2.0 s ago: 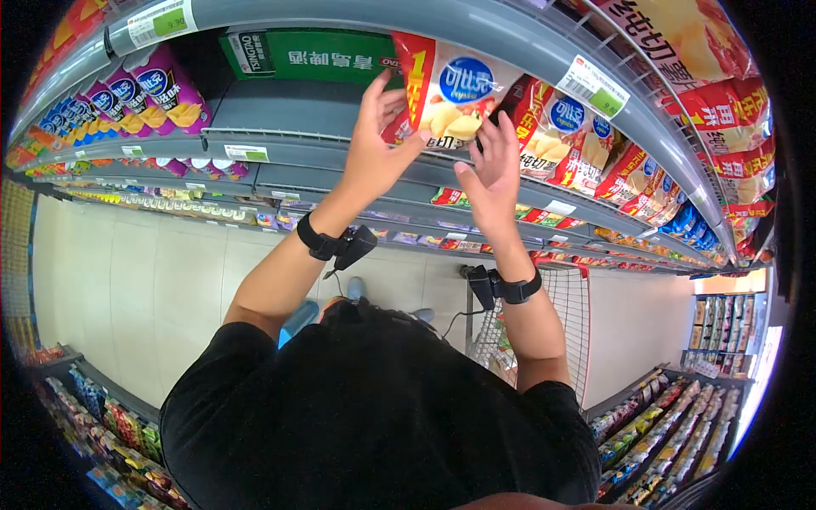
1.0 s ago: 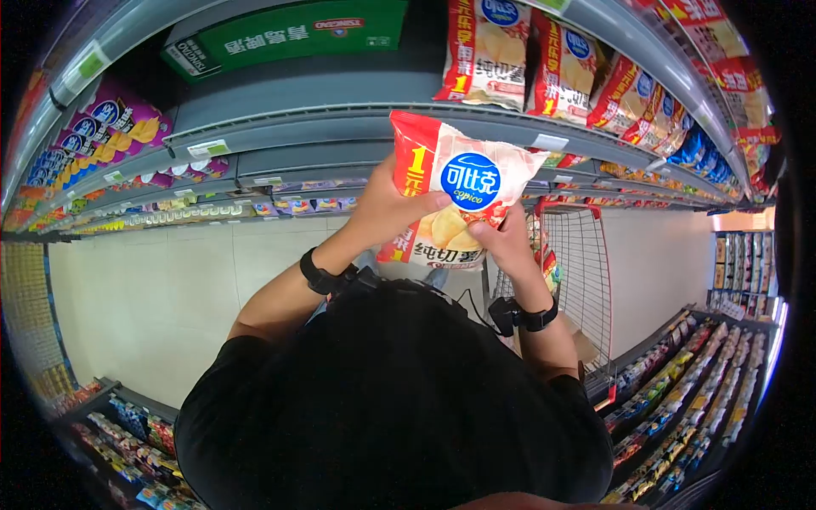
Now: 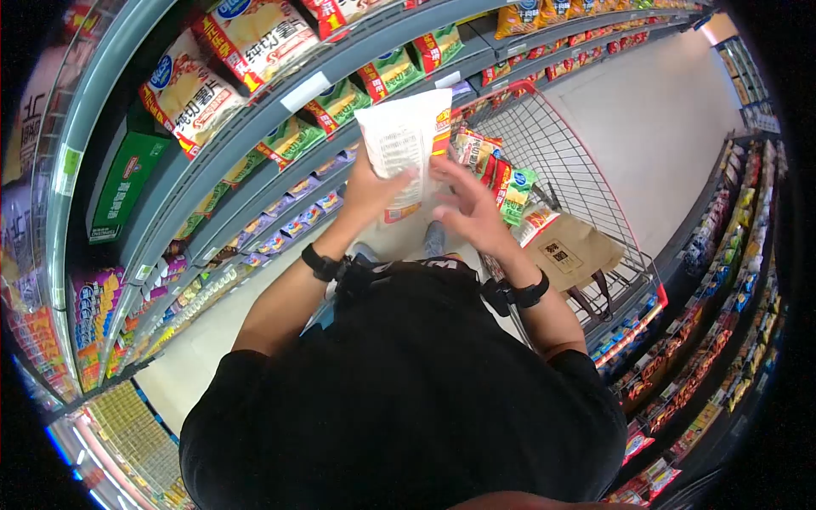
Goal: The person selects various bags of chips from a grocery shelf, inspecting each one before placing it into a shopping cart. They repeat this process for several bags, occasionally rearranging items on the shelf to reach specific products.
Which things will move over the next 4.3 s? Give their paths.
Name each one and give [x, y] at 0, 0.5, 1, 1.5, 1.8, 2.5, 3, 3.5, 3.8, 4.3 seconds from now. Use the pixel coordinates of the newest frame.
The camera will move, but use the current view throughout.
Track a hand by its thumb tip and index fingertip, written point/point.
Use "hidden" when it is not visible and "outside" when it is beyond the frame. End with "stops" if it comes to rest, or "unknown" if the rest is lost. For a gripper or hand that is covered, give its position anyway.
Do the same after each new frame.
cream and red chip bag: [408, 150] [476, 160] [494, 168] [556, 196] [547, 214] stops
green and red chip bag: [291, 140] [291, 140] [291, 140] [291, 140] [291, 140] [297, 146] [269, 161] [325, 225] [368, 202] [433, 160]
left hand: [412, 170]/[391, 132] [480, 138]/[481, 133] [508, 146]/[509, 146] [431, 161]/[428, 155] [360, 173]/[357, 165] [252, 138]/[241, 132] [240, 177]/[237, 170] [261, 213]/[259, 200] [347, 209]/[326, 177] [432, 194]/[401, 152]
right hand: [437, 213]/[437, 164] [513, 167]/[497, 163] [537, 179]/[520, 173] [554, 201]/[566, 196] [499, 194]/[504, 189] [424, 218]/[425, 205] [396, 219]/[396, 205] [325, 243]/[325, 189] [380, 206]/[380, 177] [447, 189]/[450, 160]

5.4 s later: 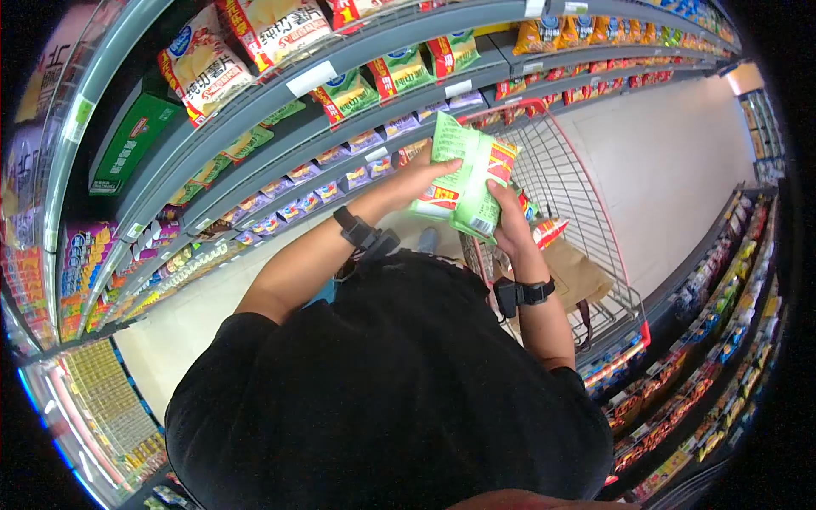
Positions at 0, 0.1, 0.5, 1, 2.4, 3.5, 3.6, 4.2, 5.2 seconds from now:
green and red chip bag: [467, 176] [470, 174] [519, 170] [544, 178] [512, 158] stops
cream and red chip bag: [207, 66] [207, 66] [207, 66] [202, 71] [340, 164] [349, 194] [342, 196] [315, 192] [300, 206]
left hand: [463, 161]/[459, 141] [455, 165]/[446, 144] [281, 106]/[269, 84] [176, 86]/[172, 81] [290, 185]/[290, 149] [308, 207]/[317, 183] [294, 208]/[307, 187] [246, 229]/[264, 211] [265, 229]/[266, 205]
right hand: [490, 180]/[477, 172] [488, 182]/[486, 168] [509, 169]/[517, 160] [521, 177]/[547, 173] [326, 186]/[342, 156] [334, 214]/[344, 182] [323, 214]/[333, 187] [288, 205]/[300, 196] [263, 258]/[261, 227]

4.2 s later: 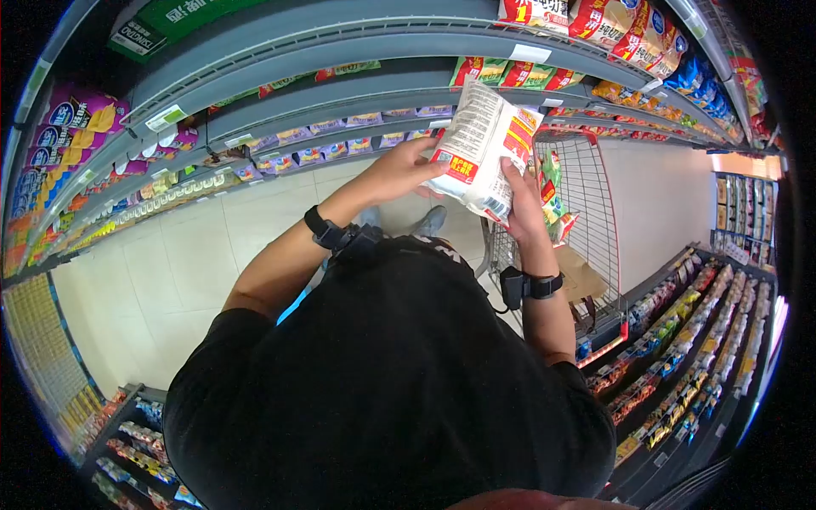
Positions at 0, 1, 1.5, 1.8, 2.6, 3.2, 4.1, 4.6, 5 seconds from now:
cream and red chip bag: [485, 150] [438, 156] [512, 197] [537, 215] [568, 209] [576, 195] stops
green and red chip bag: [478, 71] [478, 71] [478, 71] [478, 71] [478, 71] [480, 77] [480, 98] [525, 182] [500, 178]
left hand: [448, 165]/[449, 151] [435, 170]/[420, 142] [532, 202]/[525, 197] [567, 227]/[559, 216] [521, 92]/[519, 84] [484, 37]/[467, 27] [482, 68]/[481, 68] [547, 157]/[536, 147] [522, 170]/[508, 151]
right hand: [506, 160]/[496, 152] [441, 204]/[449, 168] [542, 216]/[537, 204] [572, 237]/[565, 230] [590, 221]/[595, 217] [577, 210]/[576, 207] [577, 197]/[575, 189] [573, 189]/[559, 172] [534, 182]/[524, 167]

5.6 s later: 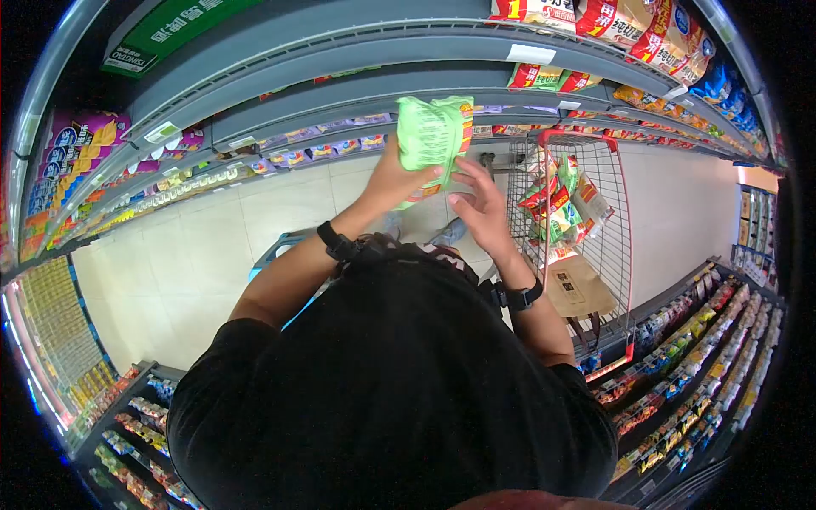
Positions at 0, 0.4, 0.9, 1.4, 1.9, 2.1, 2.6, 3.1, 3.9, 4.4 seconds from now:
green and red chip bag: [431, 143] [462, 175] [516, 213] [552, 213] [583, 258] [582, 250] [560, 256] [552, 249] [529, 249] [529, 249]
cream and red chip bag: [535, 10] [535, 10] [535, 10] [535, 10] [535, 10] [535, 10] [535, 10] outside outside [597, 213]
left hand: [438, 167]/[418, 131] [452, 165]/[455, 152] [527, 212]/[527, 193] [569, 248]/[568, 210] [591, 270]/[594, 244] [590, 243]/[595, 222] [592, 107]/[591, 86] outside outside [598, 235]/[608, 183]
right hand: [450, 199]/[462, 161] [487, 178]/[478, 167] [546, 228]/[538, 212] [569, 265]/[587, 241] [601, 283]/[607, 272] [599, 283]/[611, 278] [567, 272]/[581, 267] [560, 268]/[573, 261] [575, 226]/[582, 215] [604, 239]/[598, 218]

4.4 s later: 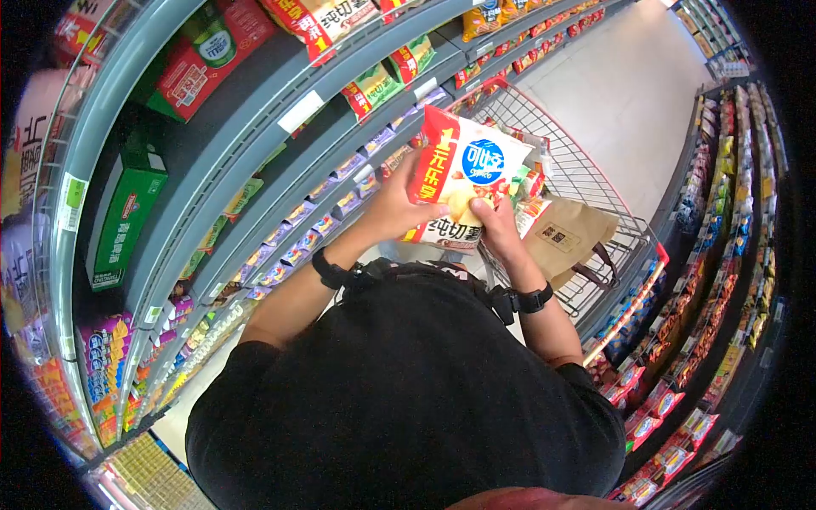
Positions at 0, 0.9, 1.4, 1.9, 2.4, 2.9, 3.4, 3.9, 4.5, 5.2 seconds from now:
cream and red chip bag: [462, 178] [533, 195] [495, 172] [510, 196] [489, 184] [474, 193] [539, 219] [549, 211] [541, 198] [541, 198]
cream and red chip bag: [329, 22] [329, 22] [329, 22] [329, 22] [329, 22] [329, 22] [329, 22] [329, 22] [329, 22] [296, 14]
left hand: [446, 208]/[430, 151] [523, 198]/[514, 168] [519, 183]/[499, 156] [521, 186]/[518, 177] [481, 182]/[483, 173] [429, 177]/[431, 157] [366, 114]/[379, 98] [462, 128]/[467, 115] [317, 13]/[271, 7] [256, 5]/[247, 4]
right hand: [472, 201]/[468, 180] [553, 205]/[550, 194] [548, 223]/[554, 183] [546, 212]/[535, 193] [517, 187]/[502, 182] [476, 197]/[477, 189] [537, 214]/[555, 201] [560, 206]/[566, 193] [513, 186]/[511, 176] [491, 173]/[487, 162]

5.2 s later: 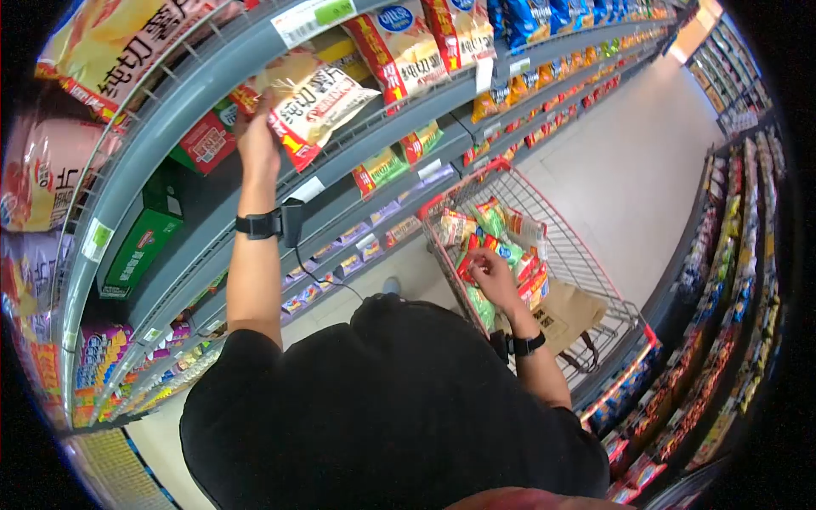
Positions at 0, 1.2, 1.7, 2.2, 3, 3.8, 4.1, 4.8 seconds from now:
cream and red chip bag: [303, 105] [519, 256] [510, 284] [490, 281] [501, 261] [472, 224] stops
green and red chip bag: [379, 170] [379, 170] [379, 170] [379, 170] [379, 170] [380, 173] [368, 175] [483, 278]
left hand: [267, 93]/[261, 87] [530, 297]/[514, 257] [512, 276]/[508, 272] [492, 261]/[495, 266] [378, 183]/[364, 174] [346, 157]/[339, 155] [324, 165]/[329, 164] [468, 256]/[463, 234]
right hand: [473, 267]/[471, 256] [531, 304]/[536, 277] [534, 294]/[520, 284] [518, 283]/[502, 279] [506, 270]/[514, 258] [489, 283]/[490, 279] [484, 285]/[484, 278] [495, 280]/[499, 266]

